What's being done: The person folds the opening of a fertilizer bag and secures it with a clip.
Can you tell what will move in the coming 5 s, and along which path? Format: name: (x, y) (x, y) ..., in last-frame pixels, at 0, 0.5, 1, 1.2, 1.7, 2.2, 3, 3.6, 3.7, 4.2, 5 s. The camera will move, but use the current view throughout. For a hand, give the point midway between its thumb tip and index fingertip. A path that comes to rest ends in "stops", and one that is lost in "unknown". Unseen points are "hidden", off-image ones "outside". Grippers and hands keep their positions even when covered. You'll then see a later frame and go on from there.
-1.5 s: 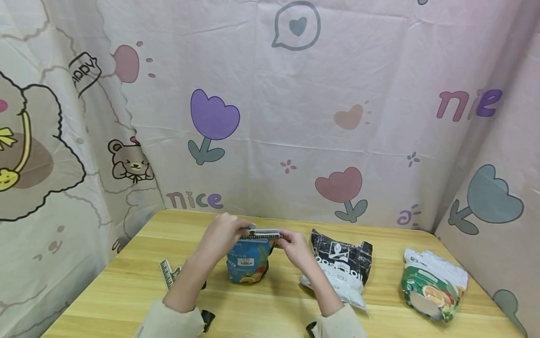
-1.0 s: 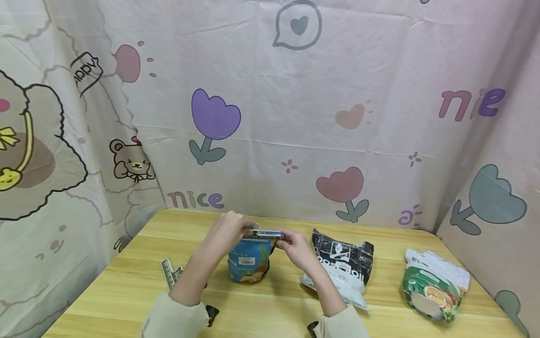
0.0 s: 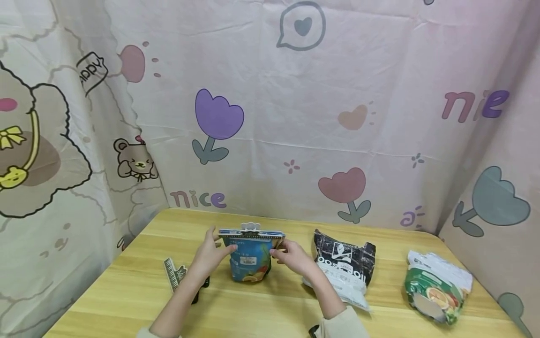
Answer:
blue printed pouch: (251, 259) (251, 259) (250, 259) (250, 259) (251, 260) (251, 260) (251, 260) (252, 256) (252, 255) (253, 250) (255, 246)
white piano-key clip: (251, 232) (250, 231) (247, 232) (247, 231) (248, 232) (247, 232) (252, 233) (254, 226) (255, 224) (257, 219) (258, 215)
left hand: (217, 236) (224, 241) (219, 238) (219, 238) (219, 239) (219, 239) (231, 252) (234, 249) (234, 248) (235, 245) (234, 250)
right hand: (264, 253) (263, 231) (236, 229) (237, 231) (238, 232) (238, 233) (260, 248) (256, 247) (259, 244) (261, 244) (261, 249)

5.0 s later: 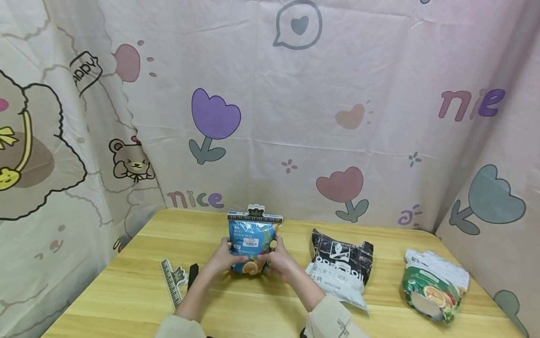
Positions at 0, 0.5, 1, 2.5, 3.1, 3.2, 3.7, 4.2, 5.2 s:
white piano-key clip: (256, 215) (254, 214) (253, 215) (252, 223) (253, 229) stops
right hand: (258, 249) (258, 249) (257, 252) (250, 254) (249, 256) (250, 256) (248, 257) (248, 258) (245, 256)

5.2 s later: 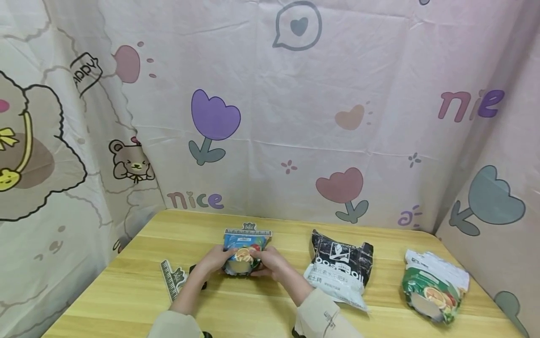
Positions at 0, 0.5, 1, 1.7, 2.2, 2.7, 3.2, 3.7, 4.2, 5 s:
black and white fertilizer bag: (339, 269) (339, 269) (339, 269) (339, 269) (339, 270) (337, 269) (334, 266) (330, 262) (327, 258) (326, 251)
left hand: (227, 255) (235, 240) (280, 251) (305, 267) (307, 274) (307, 279) (306, 272) (308, 272) (307, 270) (301, 259)
right hand: (244, 257) (263, 247) (329, 221) (368, 239) (366, 251) (363, 258) (362, 253) (357, 246) (353, 243) (357, 247)

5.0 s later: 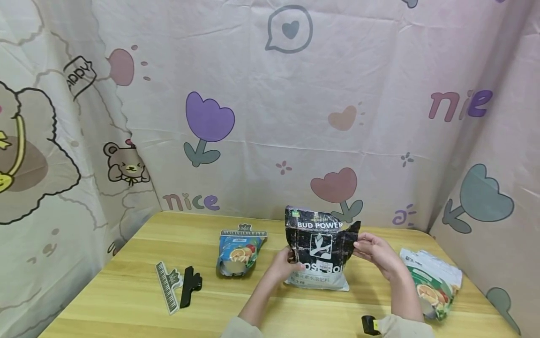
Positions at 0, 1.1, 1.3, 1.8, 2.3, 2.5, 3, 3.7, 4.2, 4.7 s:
left hand: (296, 259) (294, 231) (312, 239) (306, 242) (306, 243) (305, 244) (305, 241) (304, 244) (296, 227) (295, 231)
right hand: (351, 246) (356, 253) (355, 254) (355, 253) (357, 230) (340, 236) (329, 241) (324, 245) (325, 245) (351, 233)

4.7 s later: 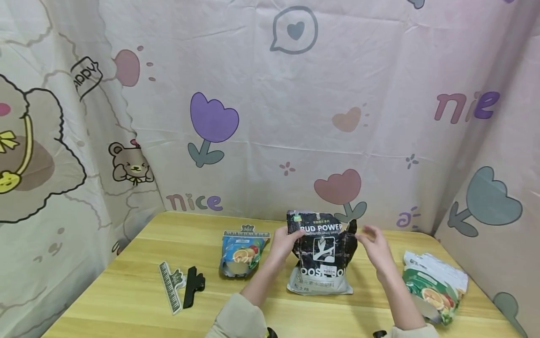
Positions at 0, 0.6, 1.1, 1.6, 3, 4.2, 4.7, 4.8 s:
left hand: (298, 233) (297, 224) (297, 228) (294, 228) (308, 249) (303, 252) stops
right hand: (355, 234) (348, 237) (347, 236) (345, 240) (322, 253) (317, 252) stops

